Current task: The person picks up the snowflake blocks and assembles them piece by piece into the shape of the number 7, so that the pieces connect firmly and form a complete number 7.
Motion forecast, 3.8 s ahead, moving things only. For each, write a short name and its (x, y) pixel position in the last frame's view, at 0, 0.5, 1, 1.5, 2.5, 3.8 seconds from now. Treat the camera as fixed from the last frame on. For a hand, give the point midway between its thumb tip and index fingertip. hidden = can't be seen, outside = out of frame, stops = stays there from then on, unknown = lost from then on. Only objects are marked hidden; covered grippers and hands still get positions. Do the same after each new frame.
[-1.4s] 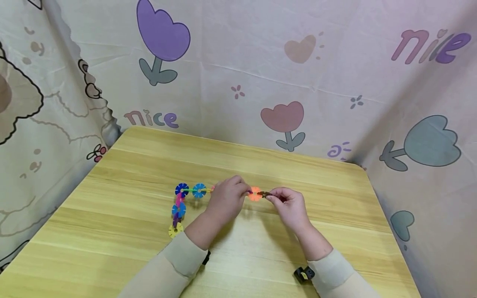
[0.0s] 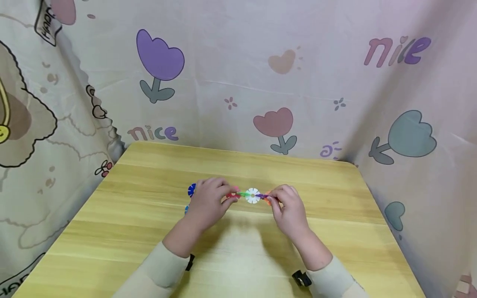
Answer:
multicolored snowflake block assembly: (233, 195) (239, 200) (251, 203) (251, 206) (255, 224) (265, 218)
brown snowflake block: hidden hidden hidden hidden (265, 285) (269, 275)
left hand: (233, 198) (224, 200) (226, 192) (212, 187) (219, 188) (236, 186)
right hand: (263, 199) (261, 201) (252, 210) (253, 215) (256, 224) (264, 217)

